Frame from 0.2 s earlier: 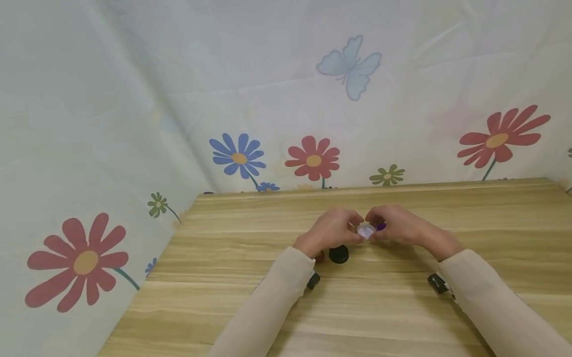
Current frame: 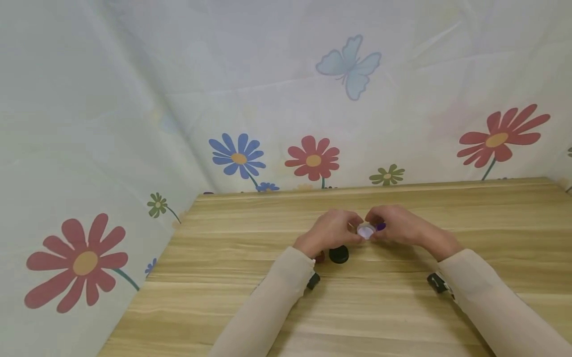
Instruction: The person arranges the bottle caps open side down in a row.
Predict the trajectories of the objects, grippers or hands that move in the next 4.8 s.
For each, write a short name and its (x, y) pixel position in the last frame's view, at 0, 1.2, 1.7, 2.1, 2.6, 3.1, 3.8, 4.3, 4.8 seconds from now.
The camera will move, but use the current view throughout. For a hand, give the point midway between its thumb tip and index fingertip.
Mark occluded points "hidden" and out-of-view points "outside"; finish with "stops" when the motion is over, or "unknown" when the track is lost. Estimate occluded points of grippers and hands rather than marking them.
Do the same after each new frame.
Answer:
white bottle cap: (366, 230) (357, 225) (359, 222) (358, 220) (358, 221) (359, 221) (359, 222) (359, 220) (361, 226)
left hand: (356, 231) (348, 225) (346, 224) (347, 222) (348, 219) (350, 219) (351, 223) (351, 222) (353, 228)
right hand: (360, 229) (353, 224) (355, 224) (355, 223) (355, 219) (356, 217) (355, 223) (354, 224) (355, 230)

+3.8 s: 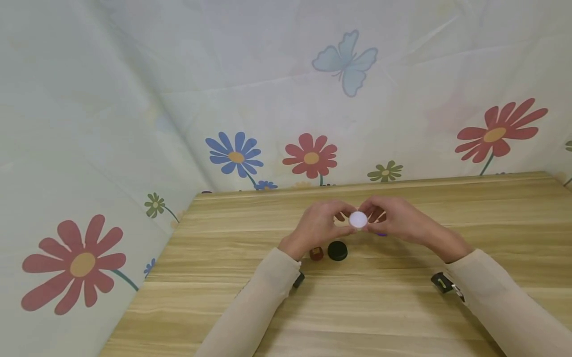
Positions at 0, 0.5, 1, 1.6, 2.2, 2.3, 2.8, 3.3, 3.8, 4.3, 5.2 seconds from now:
white bottle cap: (357, 219) (357, 217) (359, 223) (360, 236) (358, 242) (358, 242) (359, 245) stops
left hand: (349, 220) (349, 219) (352, 226) (349, 236) (349, 242) (349, 243) (349, 245) (349, 246) (351, 244) (357, 227) (368, 223)
right hand: (354, 221) (353, 221) (353, 227) (354, 237) (351, 243) (351, 244) (352, 247) (353, 249) (355, 246) (365, 226) (372, 224)

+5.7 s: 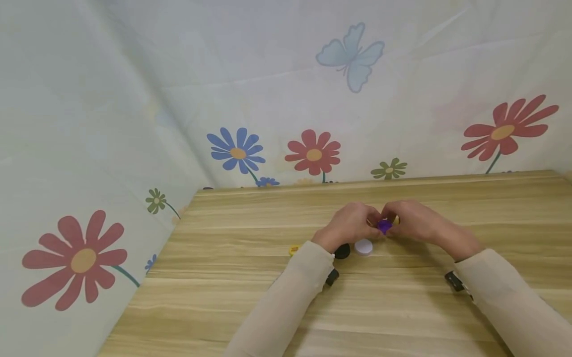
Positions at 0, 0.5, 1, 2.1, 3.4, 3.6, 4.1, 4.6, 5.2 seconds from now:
purple bottle cap: (384, 226) (378, 216) (379, 213) (380, 216) (383, 240) stops
left hand: (373, 227) (370, 220) (369, 217) (372, 218) (373, 242) (374, 242) (375, 242) (375, 241) (385, 220)
right hand: (375, 225) (373, 217) (374, 216) (374, 218) (377, 241) (378, 242) (379, 244) (379, 241) (392, 220)

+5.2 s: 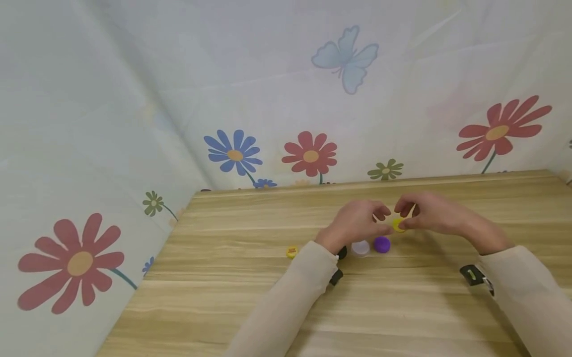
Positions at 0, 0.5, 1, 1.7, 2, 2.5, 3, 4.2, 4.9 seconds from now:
yellow bottle cap with green print: (399, 224) (399, 224) (399, 224) (396, 214) (396, 211) (395, 211) (394, 212) (400, 237) (400, 240)
left hand: (382, 221) (385, 220) (389, 224) (384, 216) (385, 214) (383, 211) (384, 213) (388, 237) (387, 240)
right hand: (388, 220) (393, 221) (390, 226) (390, 217) (389, 214) (389, 208) (385, 216) (392, 239) (392, 242)

